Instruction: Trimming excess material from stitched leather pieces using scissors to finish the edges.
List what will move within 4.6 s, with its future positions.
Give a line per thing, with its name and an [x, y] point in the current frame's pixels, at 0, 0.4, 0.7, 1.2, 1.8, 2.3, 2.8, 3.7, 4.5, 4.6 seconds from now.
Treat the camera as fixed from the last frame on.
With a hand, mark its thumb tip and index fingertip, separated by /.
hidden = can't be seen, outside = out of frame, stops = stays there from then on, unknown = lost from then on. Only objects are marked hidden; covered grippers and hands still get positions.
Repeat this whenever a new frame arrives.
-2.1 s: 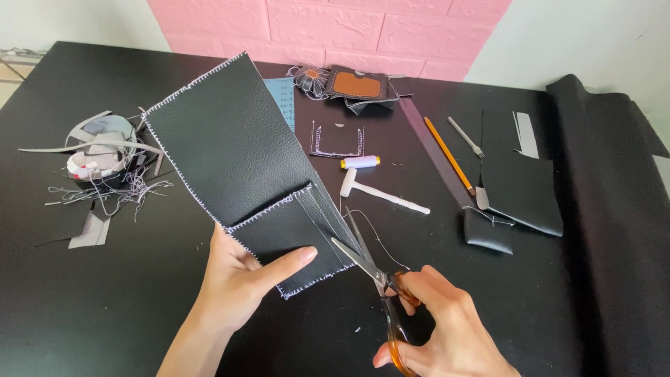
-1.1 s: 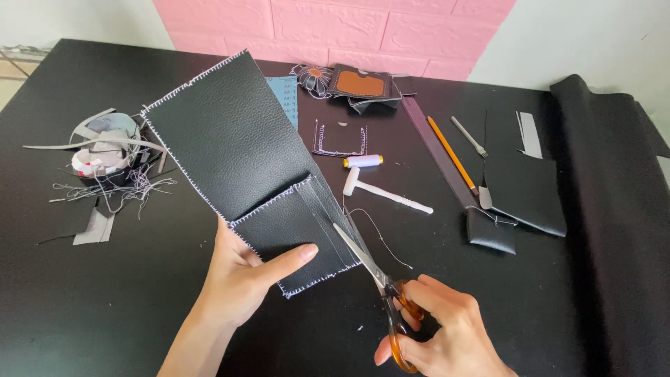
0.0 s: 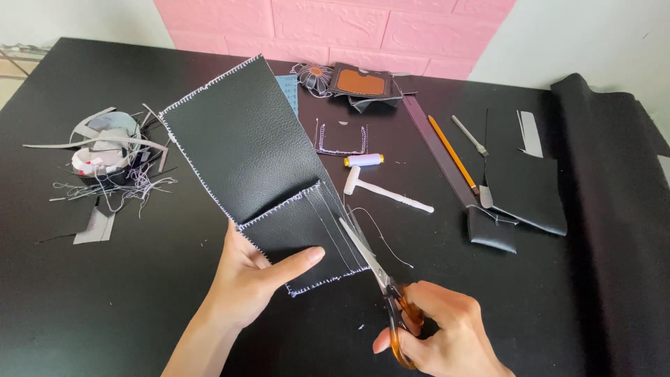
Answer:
black leather wallet with white stitching: [264, 178] [263, 177] [272, 183] [277, 185] [289, 193] [290, 193] [292, 194] [307, 205] [318, 214] [328, 220]
scissors with amber handles: [387, 285] [388, 284] [389, 282] [387, 282] [390, 279] [389, 279] [389, 279] [392, 276] [396, 274] [400, 273]
left hand: [319, 256]/[276, 227] [319, 252]/[282, 197] [326, 255]/[294, 183] [324, 247]/[288, 178] [335, 251]/[314, 192] [334, 251]/[304, 190] [332, 251]/[307, 193] [341, 259]/[316, 199] [351, 270]/[325, 206] [358, 277]/[338, 212]
right hand: [398, 329]/[414, 335] [405, 317]/[418, 333] [407, 320]/[419, 330] [401, 313]/[425, 333] [396, 318]/[424, 337] [400, 313]/[425, 335] [395, 313]/[425, 341] [411, 311]/[423, 334] [411, 312]/[408, 328] [385, 322]/[423, 323]

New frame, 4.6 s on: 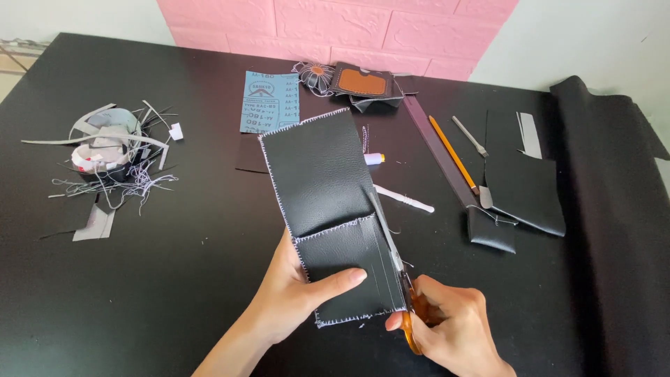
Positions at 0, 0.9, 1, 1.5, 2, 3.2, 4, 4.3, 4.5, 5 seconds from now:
black leather wallet with white stitching: [331, 218] [336, 220] [336, 220] [336, 221] [330, 218] [335, 222] [338, 227] stops
left hand: [361, 275]/[341, 210] [363, 277]/[341, 213] [363, 278]/[340, 213] [363, 278]/[339, 210] [359, 276]/[332, 208] [362, 277]/[340, 214] [366, 281]/[347, 227] stops
right hand: [386, 320]/[424, 322] [387, 321]/[430, 321] [387, 322]/[425, 320] [384, 325]/[426, 320] [395, 316]/[415, 331] [403, 306]/[405, 322] [398, 306]/[412, 325] [406, 304]/[412, 321] [412, 304]/[413, 323] [405, 304]/[410, 320]

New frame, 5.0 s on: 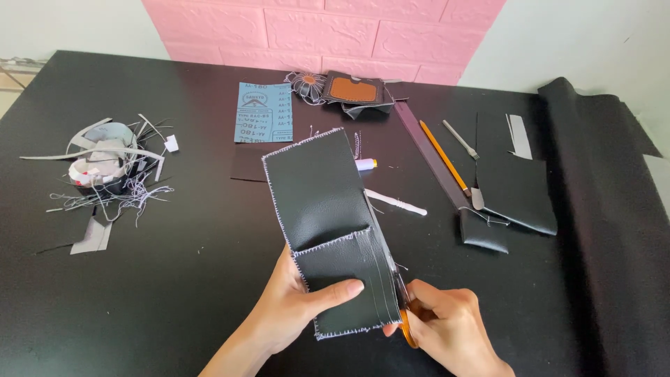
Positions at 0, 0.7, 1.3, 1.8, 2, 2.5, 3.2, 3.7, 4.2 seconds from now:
black leather wallet with white stitching: [331, 234] [330, 240] [339, 254] [343, 258] [346, 260] [345, 259] [343, 260] [348, 264] [351, 270]
left hand: [358, 286]/[339, 232] [329, 241]/[345, 230] [341, 254]/[330, 216] [349, 257]/[342, 220] [348, 258]/[339, 219] [348, 257]/[337, 219] [347, 255]/[342, 224] [351, 258]/[348, 224] [355, 263]/[356, 229]
right hand: [399, 307]/[403, 322] [394, 301]/[394, 303] [390, 301]/[415, 318] [391, 302]/[406, 312] [391, 305]/[402, 310] [392, 303]/[405, 312] [407, 305]/[420, 323] [409, 307]/[420, 319] [410, 312]/[412, 320]

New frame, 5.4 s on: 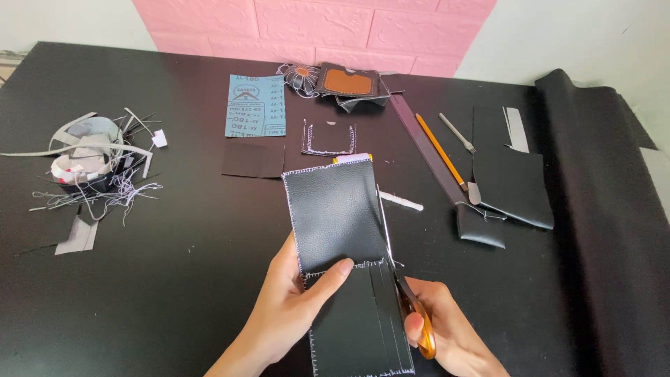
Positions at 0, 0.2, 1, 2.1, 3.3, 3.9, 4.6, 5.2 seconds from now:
black leather wallet with white stitching: [343, 268] [345, 269] [343, 268] [343, 265] [341, 265] [339, 263] [310, 278] [319, 278]
scissors with amber handles: [396, 272] [396, 270] [394, 268] [395, 272] [394, 270] [390, 268] [377, 302] [376, 296]
left hand: [348, 258]/[346, 220] [349, 260]/[345, 219] [348, 258]/[344, 225] [347, 257]/[344, 221] [346, 256]/[342, 218] [344, 255]/[335, 216] [335, 279]/[333, 262] [338, 275]/[327, 239]
right hand: [416, 312]/[421, 316] [426, 315]/[412, 330] [390, 296]/[418, 323] [409, 304]/[413, 327] [406, 304]/[411, 327] [388, 301]/[391, 321] [370, 347]/[418, 317] [360, 351]/[411, 321]

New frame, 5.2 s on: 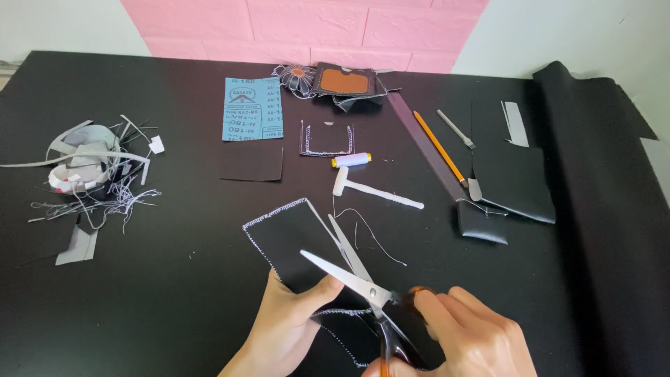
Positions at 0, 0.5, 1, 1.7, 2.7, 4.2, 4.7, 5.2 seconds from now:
black leather wallet with white stitching: [319, 281] [322, 281] [324, 280] [330, 285] [336, 293] hidden hidden hidden
scissors with amber handles: [377, 296] [377, 293] [377, 290] [381, 288] [382, 284] [389, 290] stops
left hand: [339, 277]/[327, 241] [339, 272]/[327, 245] [338, 271]/[326, 246] [343, 270]/[335, 248] [351, 272]/[338, 251] unknown
right hand: [362, 353]/[413, 321] [365, 352]/[415, 348] [365, 350]/[410, 342] [387, 343]/[424, 343] [375, 347]/[428, 319] [424, 328]/[440, 330] [414, 337]/[434, 342] [409, 343]/[433, 350]

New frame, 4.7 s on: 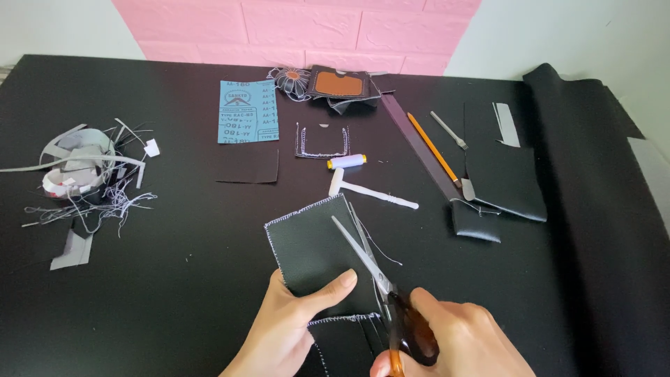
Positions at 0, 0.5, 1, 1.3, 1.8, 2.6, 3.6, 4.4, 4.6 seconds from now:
scissors with amber handles: [386, 289] [386, 289] [385, 290] [388, 290] [389, 287] [393, 286] [397, 283] [405, 281] [407, 285]
right hand: [411, 335]/[431, 340] [406, 342]/[429, 348] [388, 345]/[416, 352] [392, 333]/[422, 341] [389, 335]/[423, 344] [387, 338]/[427, 347] [401, 352]/[429, 360] [383, 339]/[443, 334] [384, 338]/[439, 336]

